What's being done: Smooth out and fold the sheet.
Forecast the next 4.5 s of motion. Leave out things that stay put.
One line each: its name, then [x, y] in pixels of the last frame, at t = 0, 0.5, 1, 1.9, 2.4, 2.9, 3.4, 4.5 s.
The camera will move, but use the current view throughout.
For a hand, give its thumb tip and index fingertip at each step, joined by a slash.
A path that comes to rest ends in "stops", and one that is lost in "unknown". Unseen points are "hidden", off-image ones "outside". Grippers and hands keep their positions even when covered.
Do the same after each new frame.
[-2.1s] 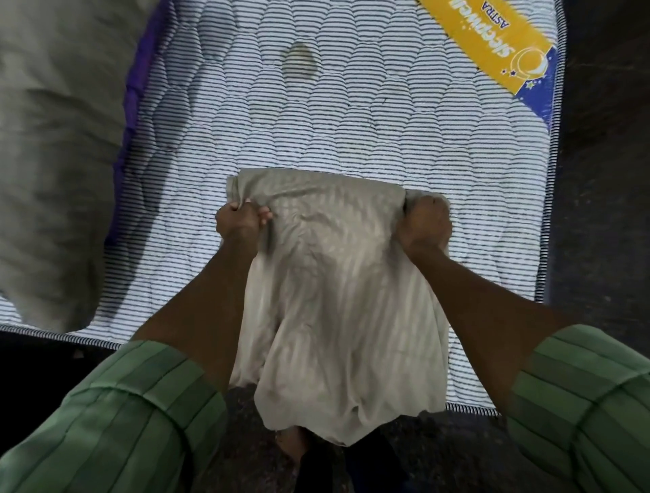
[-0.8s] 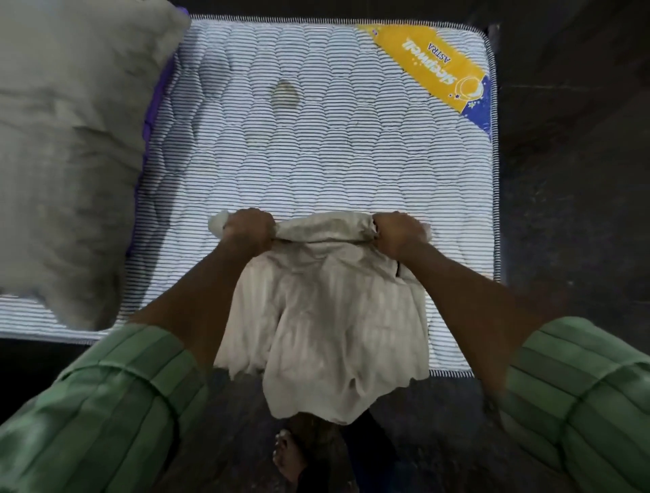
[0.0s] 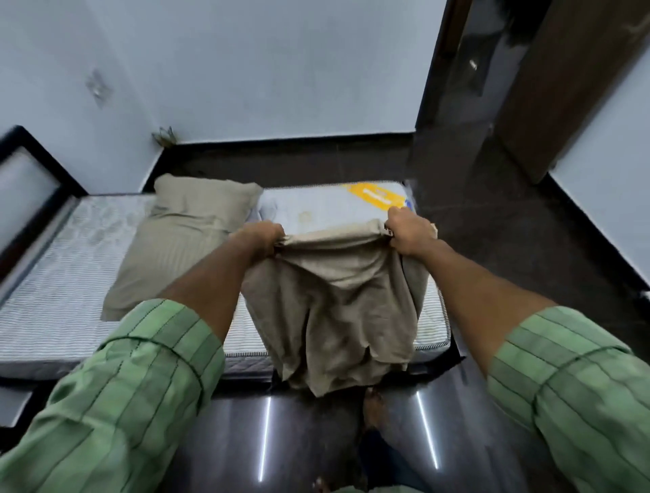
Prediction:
beige striped sheet: [333, 303] [329, 251] [329, 159] [325, 228] [332, 226] [335, 239] [333, 249] [337, 258]
left hand: [276, 251]/[278, 240] [260, 149]/[277, 135] [273, 80]/[281, 79] [284, 252]/[286, 247] [292, 210]/[298, 208] [319, 251]/[323, 242] [294, 279]/[280, 273] [316, 298]/[304, 301]
right hand: [391, 240]/[390, 234] [404, 149]/[395, 146] [388, 84]/[380, 82] [377, 248]/[380, 245] [372, 213]/[370, 209] [352, 250]/[350, 239] [357, 264]/[367, 253] [354, 278]/[355, 276]

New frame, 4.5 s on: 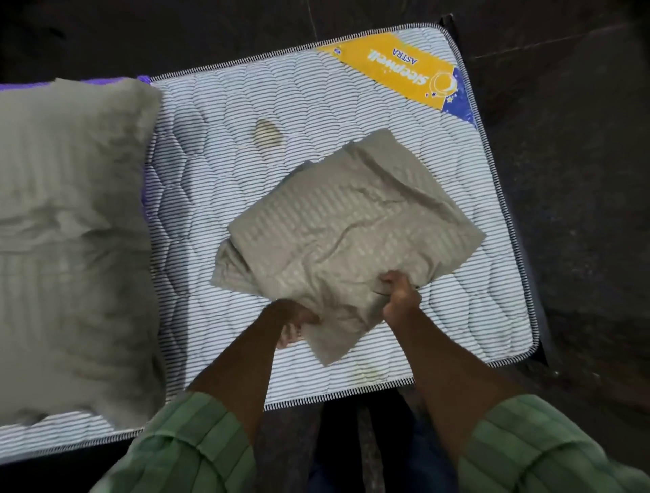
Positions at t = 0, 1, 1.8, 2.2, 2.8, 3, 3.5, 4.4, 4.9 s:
beige striped sheet: [345, 239] [363, 239] [391, 92] [363, 227] [359, 224] [355, 225] [352, 235] [355, 256] [356, 252]
left hand: [318, 322]/[300, 335] [322, 200]/[297, 186] [290, 111]/[293, 97] [286, 254]/[266, 258] [330, 224]/[314, 198] [313, 220]/[296, 198] [311, 216]/[297, 206] [347, 246]/[336, 219] [355, 235]/[357, 206]
right hand: [381, 276]/[384, 277] [382, 265]/[390, 271] [454, 123]/[459, 119] [433, 260]/[448, 261] [388, 222]/[410, 197] [393, 214]/[417, 188] [375, 226]/[381, 219] [354, 236]/[351, 213] [367, 239]/[383, 219]

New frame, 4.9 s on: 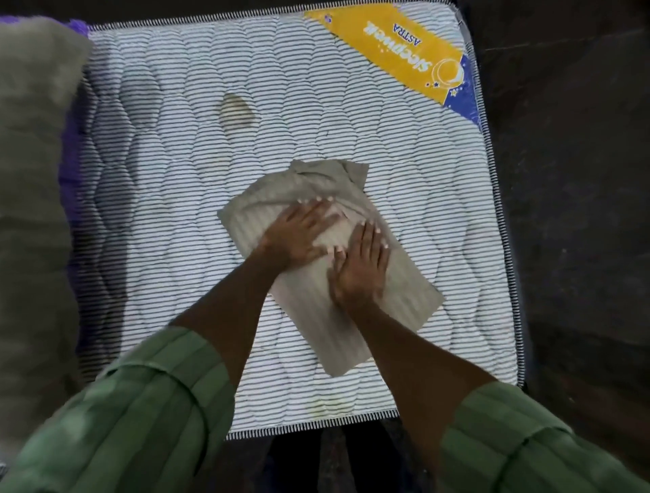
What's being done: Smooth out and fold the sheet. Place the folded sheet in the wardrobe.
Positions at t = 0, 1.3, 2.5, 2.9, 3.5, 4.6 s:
beige striped sheet: [329, 264] [311, 279] hidden hidden hidden hidden
left hand: [329, 245]/[335, 210] [296, 286]/[298, 280] unknown
right hand: [342, 251]/[363, 228] [326, 269]/[336, 265] unknown

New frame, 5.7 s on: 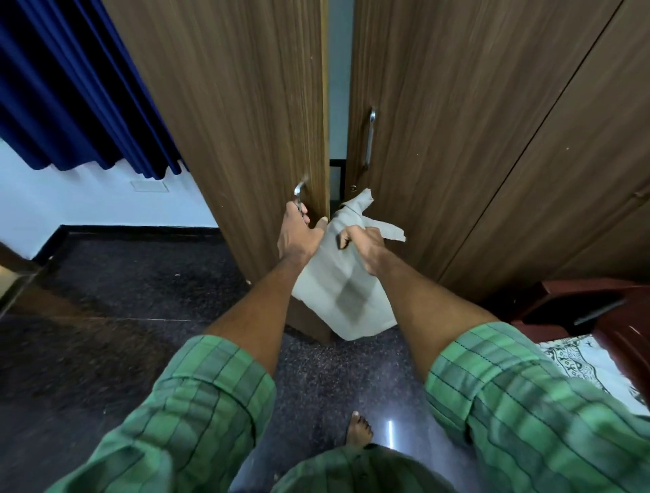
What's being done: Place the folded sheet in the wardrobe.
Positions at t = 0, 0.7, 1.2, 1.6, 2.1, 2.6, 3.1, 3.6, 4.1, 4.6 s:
beige striped sheet: [343, 280] [308, 328] [268, 353] [253, 335] [279, 229] [271, 144] [273, 104] [280, 88] [278, 90] [284, 95]
wooden wardrobe door with metal handle: [249, 132] [206, 168] [138, 169] [66, 130] stops
left hand: [326, 220]/[308, 214] [266, 264]/[241, 277] [202, 296]/[192, 298] [198, 290]/[190, 312] [226, 194]/[207, 225] [234, 100]/[218, 112] [252, 74]/[232, 59] [271, 105]/[271, 93] [263, 102]/[263, 83] [251, 116]/[252, 102]
right hand: [342, 248]/[344, 245] [277, 274]/[280, 297] [211, 297]/[230, 331] [238, 306]/[229, 302] [280, 185]/[278, 182] [282, 97]/[283, 91] [285, 62]/[291, 70] [275, 91]/[300, 85] [280, 96]/[299, 90] [264, 110]/[271, 114]

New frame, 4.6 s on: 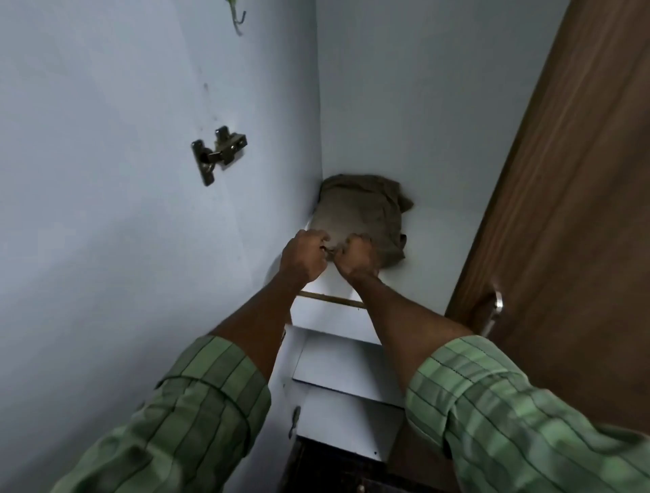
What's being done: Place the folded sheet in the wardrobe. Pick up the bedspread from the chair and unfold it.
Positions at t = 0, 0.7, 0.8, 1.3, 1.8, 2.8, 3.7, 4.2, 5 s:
wooden wardrobe door with metal handle: [102, 224] [102, 224] [102, 224] [147, 275] [207, 289] [325, 221] [353, 269] [353, 269] hidden
left hand: [323, 255]/[327, 239] [196, 415]/[204, 396] [160, 447]/[155, 447] outside outside [419, 323]/[397, 328] [359, 442]/[358, 438] outside unknown
right hand: [339, 248]/[347, 251] [219, 414]/[221, 422] [184, 445]/[189, 452] outside outside [424, 375]/[432, 358] [366, 439]/[370, 434] outside unknown

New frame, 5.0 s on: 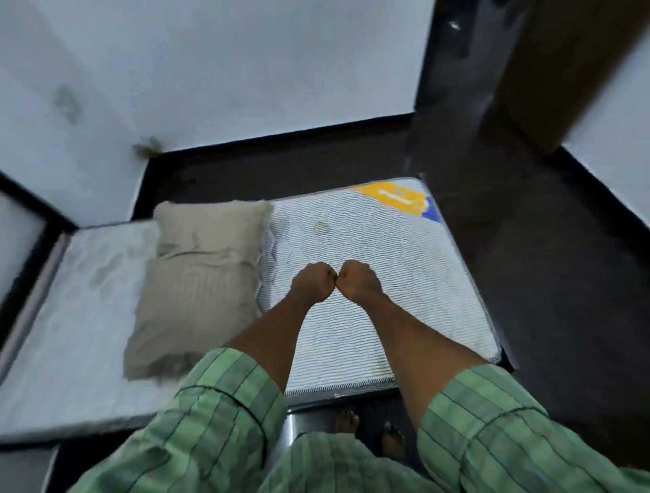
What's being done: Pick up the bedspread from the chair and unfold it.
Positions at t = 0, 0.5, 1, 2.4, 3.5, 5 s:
white and green patterned bedspread: hidden outside outside outside outside [57, 389]
left hand: [331, 279]/[330, 286] [244, 337]/[245, 336] [103, 432]/[111, 429] [74, 412]/[85, 409] outside [22, 348]/[22, 358]
right hand: [337, 281]/[342, 279] [261, 331]/[263, 329] [109, 427]/[120, 426] [81, 410]/[95, 406] outside [26, 351]/[32, 362]

